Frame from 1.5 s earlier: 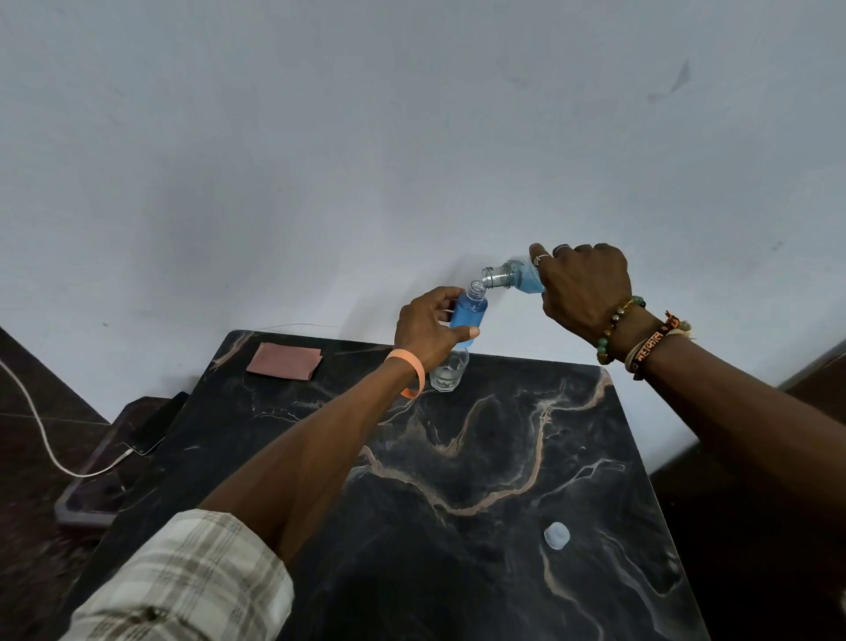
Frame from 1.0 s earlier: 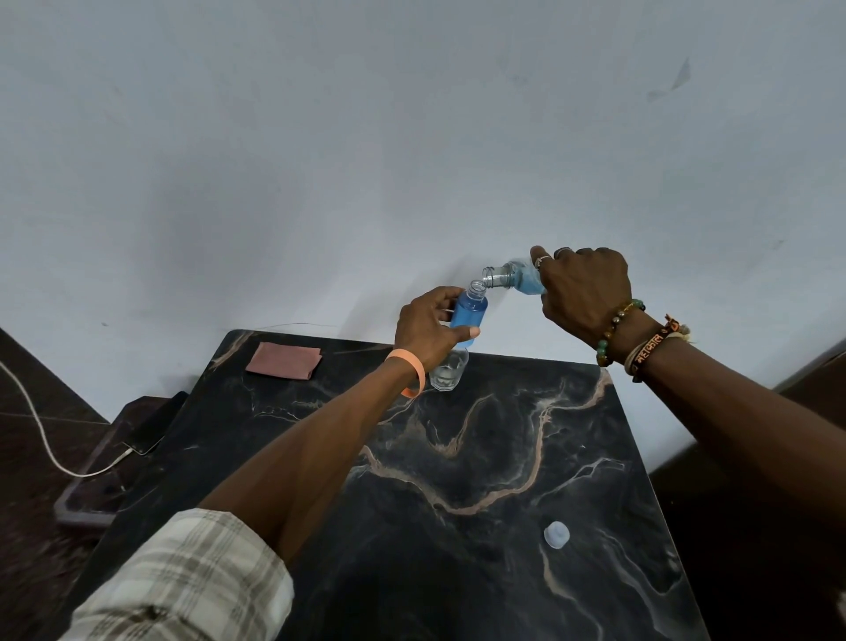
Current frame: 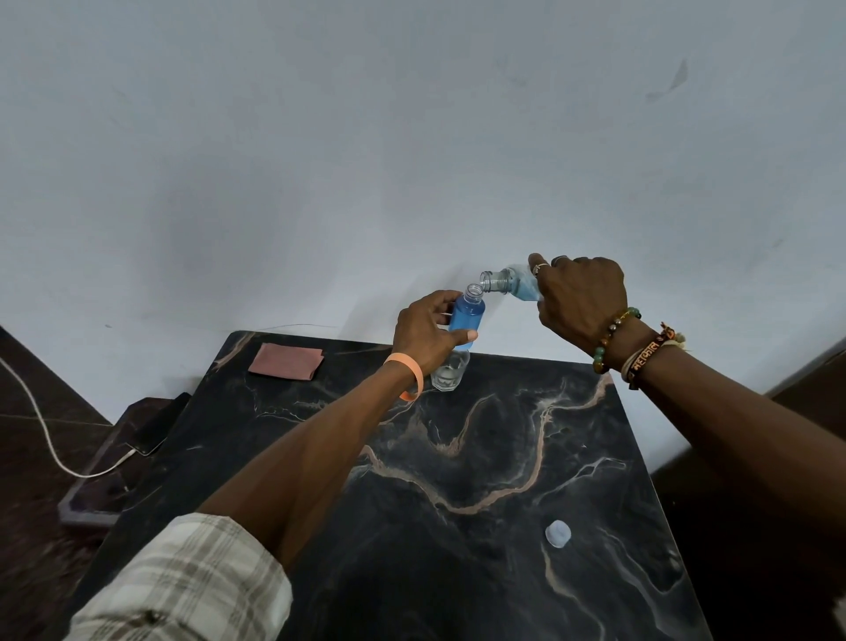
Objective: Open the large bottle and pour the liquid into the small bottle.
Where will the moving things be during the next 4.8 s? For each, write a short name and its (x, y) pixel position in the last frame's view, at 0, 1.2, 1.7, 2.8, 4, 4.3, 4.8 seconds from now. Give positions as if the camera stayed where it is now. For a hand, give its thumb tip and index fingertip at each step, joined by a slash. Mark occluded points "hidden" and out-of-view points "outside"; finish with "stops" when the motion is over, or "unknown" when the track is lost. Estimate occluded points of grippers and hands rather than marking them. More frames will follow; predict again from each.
large Listerine mouthwash bottle: (533, 284) (475, 374) (447, 423) (434, 436) (563, 411) (570, 445) (570, 462)
small clear bottle: (465, 319) (434, 367) (411, 411) (400, 435) stops
left hand: (476, 332)/(458, 298) (445, 384)/(426, 354) (419, 436)/(405, 408) (409, 458)/(395, 428) (519, 443)/(542, 416) (531, 483)/(558, 456) (528, 505)/(545, 483)
right hand: (545, 288)/(541, 250) (466, 387)/(483, 385) (438, 435)/(447, 426) (431, 449)/(440, 445) (543, 418)/(558, 420) (554, 453)/(566, 454) (548, 481)/(576, 458)

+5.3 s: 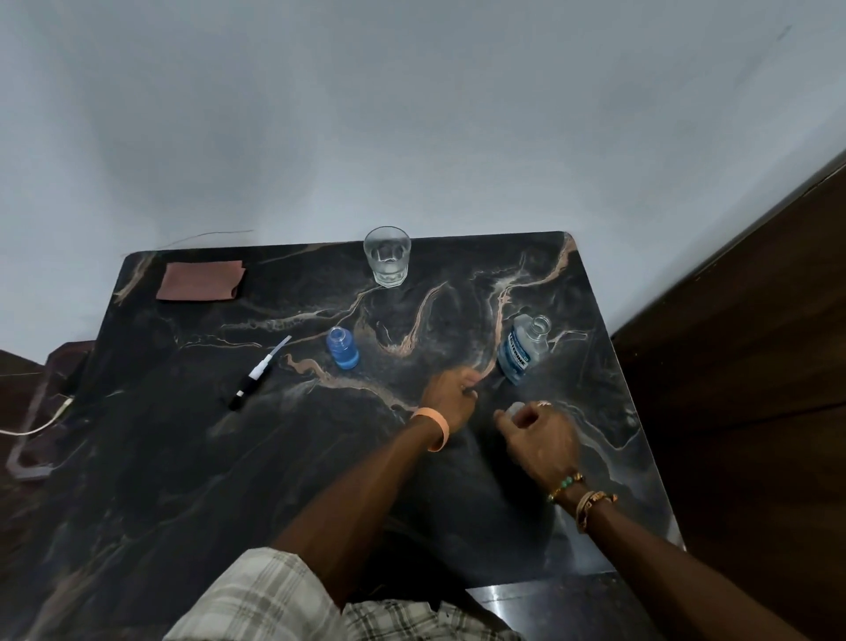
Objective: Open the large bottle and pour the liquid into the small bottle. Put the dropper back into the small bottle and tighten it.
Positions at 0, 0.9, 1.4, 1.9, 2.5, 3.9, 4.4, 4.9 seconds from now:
black pump dropper with white tube: (254, 375) (248, 376) (248, 365) (263, 294) (319, 256) (332, 314) (339, 331) (339, 328)
left hand: (468, 393)/(477, 378) (242, 401)/(213, 373) (246, 379)/(237, 367) (268, 306)/(252, 284) (326, 257)/(311, 246) (337, 319)/(325, 305) (343, 346)/(331, 324) (351, 341)/(341, 315)
right hand: (497, 413)/(514, 429) (252, 381)/(250, 376) (255, 375)/(248, 364) (277, 304)/(266, 280) (323, 273)/(320, 263) (334, 323)/(331, 309) (342, 344)/(332, 328) (342, 347)/(340, 340)

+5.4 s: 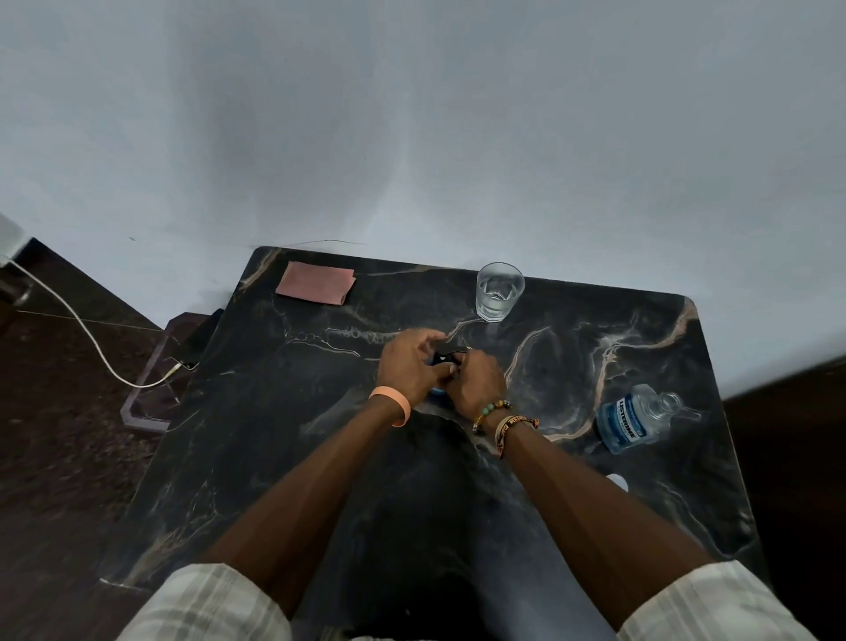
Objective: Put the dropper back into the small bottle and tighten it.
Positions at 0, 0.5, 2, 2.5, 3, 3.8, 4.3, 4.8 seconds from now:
left hand: (453, 371)/(445, 338) (450, 373)/(444, 335) (454, 368)/(442, 331) (451, 375)/(446, 336) (446, 373)/(442, 339) (446, 373)/(445, 348) (448, 374)/(449, 346) (408, 355)/(418, 335)
right hand: (443, 377)/(445, 371) (439, 380)/(439, 365) (438, 379)/(443, 367) (436, 382)/(441, 360) (435, 378)/(440, 361) (436, 376)/(440, 361) (432, 382)/(443, 359) (493, 374)/(488, 347)

